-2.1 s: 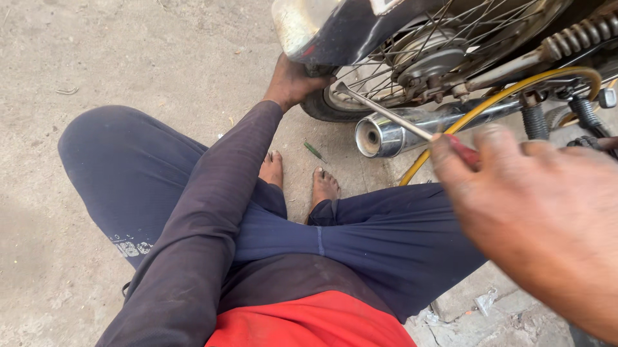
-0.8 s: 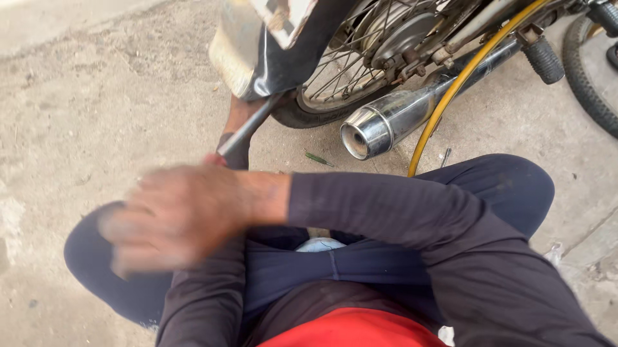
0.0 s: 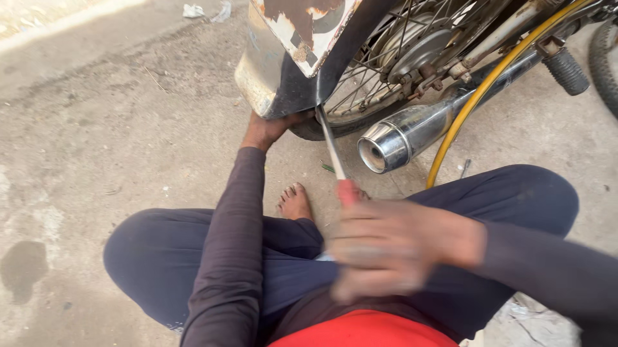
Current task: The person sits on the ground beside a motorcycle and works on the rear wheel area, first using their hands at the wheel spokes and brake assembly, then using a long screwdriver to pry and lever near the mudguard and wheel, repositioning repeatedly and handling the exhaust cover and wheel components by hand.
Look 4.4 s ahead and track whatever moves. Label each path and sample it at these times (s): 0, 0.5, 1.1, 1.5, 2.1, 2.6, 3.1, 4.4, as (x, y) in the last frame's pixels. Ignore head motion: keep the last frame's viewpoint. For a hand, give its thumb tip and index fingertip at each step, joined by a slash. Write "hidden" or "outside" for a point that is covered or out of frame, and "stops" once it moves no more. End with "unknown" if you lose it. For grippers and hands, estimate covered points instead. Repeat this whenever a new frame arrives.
long red-handled screwdriver: (338, 169) (364, 149) (413, 139) (412, 151) (395, 153) (400, 150) (363, 170) (281, 148)
left hand: (308, 118)/(295, 92) (293, 93)/(286, 76) (284, 80)/(274, 56) (274, 88)/(269, 69) (272, 82)/(267, 59) (254, 88)/(256, 72) (259, 98)/(259, 84) (270, 103)/(267, 84)
right hand: (316, 304)/(325, 287) (409, 227)/(400, 184) (439, 204)/(445, 165) (422, 198)/(435, 169) (409, 222)/(429, 180) (433, 212)/(434, 177) (357, 251)/(365, 213) (255, 208)/(266, 190)

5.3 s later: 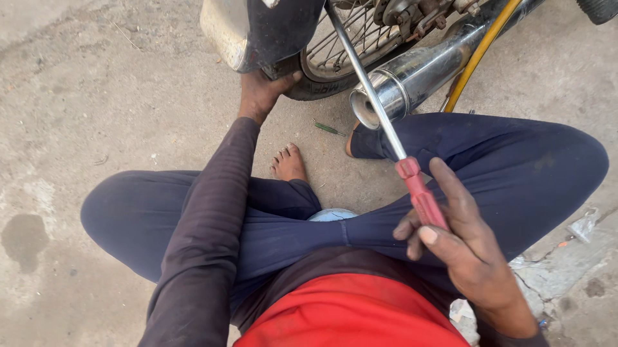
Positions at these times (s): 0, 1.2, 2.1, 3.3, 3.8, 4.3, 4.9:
long red-handled screwdriver: (383, 120) (423, 130) (315, 116) (355, 108) (411, 52) (414, 24) (498, 4)
left hand: (301, 76)/(280, 48) (312, 69)/(287, 42) (308, 54)/(281, 21) (264, 43)/(255, 27) (253, 46)/(251, 33) (258, 69)/(248, 54) (305, 44)/(284, 24)
right hand: (420, 232)/(422, 166) (476, 182)/(481, 139) (319, 185)/(325, 151) (395, 162)/(384, 137) (468, 67)/(475, 47) (466, 36)/(476, 30) (565, 55)/(617, 29)

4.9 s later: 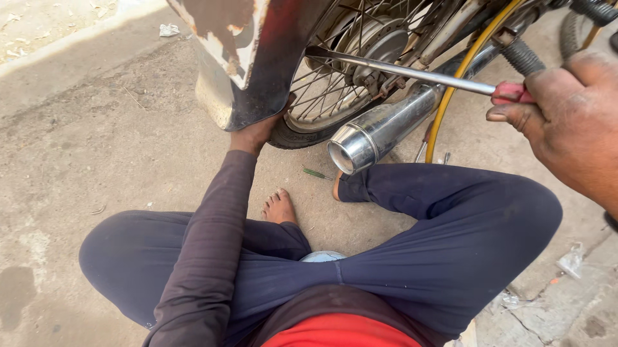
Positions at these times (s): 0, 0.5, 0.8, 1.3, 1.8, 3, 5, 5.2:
long red-handled screwdriver: (435, 77) (391, 94) (348, 114) (356, 113) (324, 131) (256, 163) (347, 100) (349, 103)
left hand: (288, 105)/(270, 89) (292, 98)/(278, 75) (291, 105)/(276, 78) (278, 87)/(268, 61) (286, 108)/(268, 84) (280, 117)/(264, 93) (349, 183)/(349, 172) (393, 178)/(392, 168)
right hand: (493, 115)/(527, 95) (478, 155)/(498, 120) (415, 177)/(394, 119) (397, 144)/(383, 111) (395, 193)/(348, 137) (258, 216)/(257, 185) (407, 125)/(407, 115) (409, 123)/(420, 111)

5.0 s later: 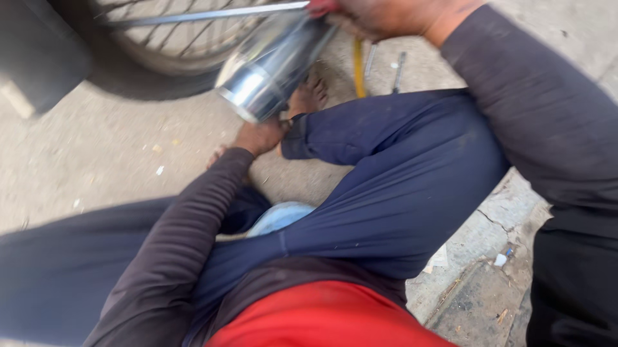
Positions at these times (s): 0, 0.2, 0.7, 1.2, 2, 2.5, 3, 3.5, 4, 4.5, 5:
long red-handled screwdriver: (237, 12) (232, 17) outside outside outside outside outside outside outside outside outside
short red-handled screwdriver: (323, 68) (323, 68) (323, 68) (323, 68) (323, 68) (326, 72) (305, 105) (78, 275) hidden hidden hidden
left hand: (289, 117)/(287, 103) (340, 98)/(338, 84) (372, 91)/(369, 81) (352, 86)/(352, 81) (304, 90)/(301, 72) (324, 95)/(325, 84) (307, 119)/(311, 113) (275, 165)/(282, 159) (204, 190)/(211, 164) (188, 187)/(197, 128) (157, 210)/(173, 123)
right hand: (327, 29)/(325, 14) (326, 28)/(336, 5) (329, 44)/(338, 2) (339, 38)/outside (354, 26)/outside (356, 20)/outside (356, 25)/outside (348, 35)/(368, 0) (348, 45)/(371, 17) (360, 43)/(381, 16) (371, 49)/(401, 15)

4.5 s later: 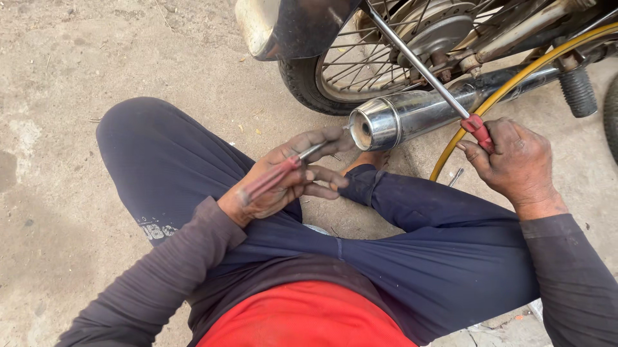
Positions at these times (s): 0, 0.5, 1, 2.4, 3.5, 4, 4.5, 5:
long red-handled screwdriver: (436, 84) (457, 85) (433, 82) (358, 139) (427, 96) (423, 71) (435, 63) (454, 44)
short red-handled screwdriver: (295, 162) (324, 171) (287, 151) (297, 113) (293, 111) (314, 111) (341, 101) (339, 90)
left hand: (317, 167)/(340, 134) (304, 168)/(335, 121) (295, 140)/(299, 133) (296, 109)/(297, 128) (304, 99)/(310, 115) (327, 100)/(337, 107) (350, 90)/(359, 91) (354, 81)/(349, 84)
right hand: (462, 147)/(488, 138) (472, 154)/(506, 145) (452, 149)/(480, 140) (349, 215)/(382, 187) (448, 150)/(469, 125) (454, 105)/(474, 75) (456, 98)/(470, 74) (471, 93)/(482, 69)

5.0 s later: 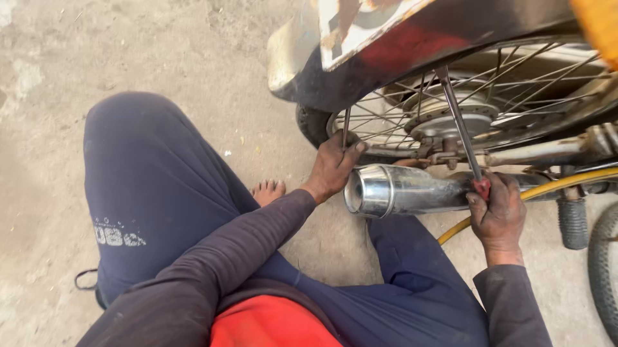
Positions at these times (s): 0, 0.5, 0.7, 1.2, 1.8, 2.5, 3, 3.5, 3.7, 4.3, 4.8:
long red-handled screwdriver: (465, 140) (480, 142) (475, 139) (470, 127) (477, 110) (496, 118) (506, 110) (495, 107) (492, 103) (486, 108) (486, 111)
short red-handled screwdriver: (344, 147) (380, 116) (363, 133) (358, 149) (355, 150) (357, 131) (342, 132) (325, 132) (336, 128) (249, 171) (291, 162)
left hand: (360, 144)/(355, 143) (405, 128)/(401, 130) (390, 143)/(390, 140) (383, 152)/(383, 144) (385, 157)/(383, 151) (373, 135)/(376, 124) (360, 137)/(356, 125) (344, 145)/(338, 134) (350, 140)/(343, 138) (257, 172)/(252, 160) (291, 165)/(301, 165)
right hand: (469, 191)/(485, 173) (477, 191)/(489, 180) (492, 187)/(507, 175) (527, 147)/(542, 141) (559, 131)/(568, 123) (487, 140)/(506, 117) (508, 134)/(513, 134) (501, 136)/(509, 128) (501, 133)/(506, 130) (492, 136)/(499, 135) (486, 137)/(496, 134)

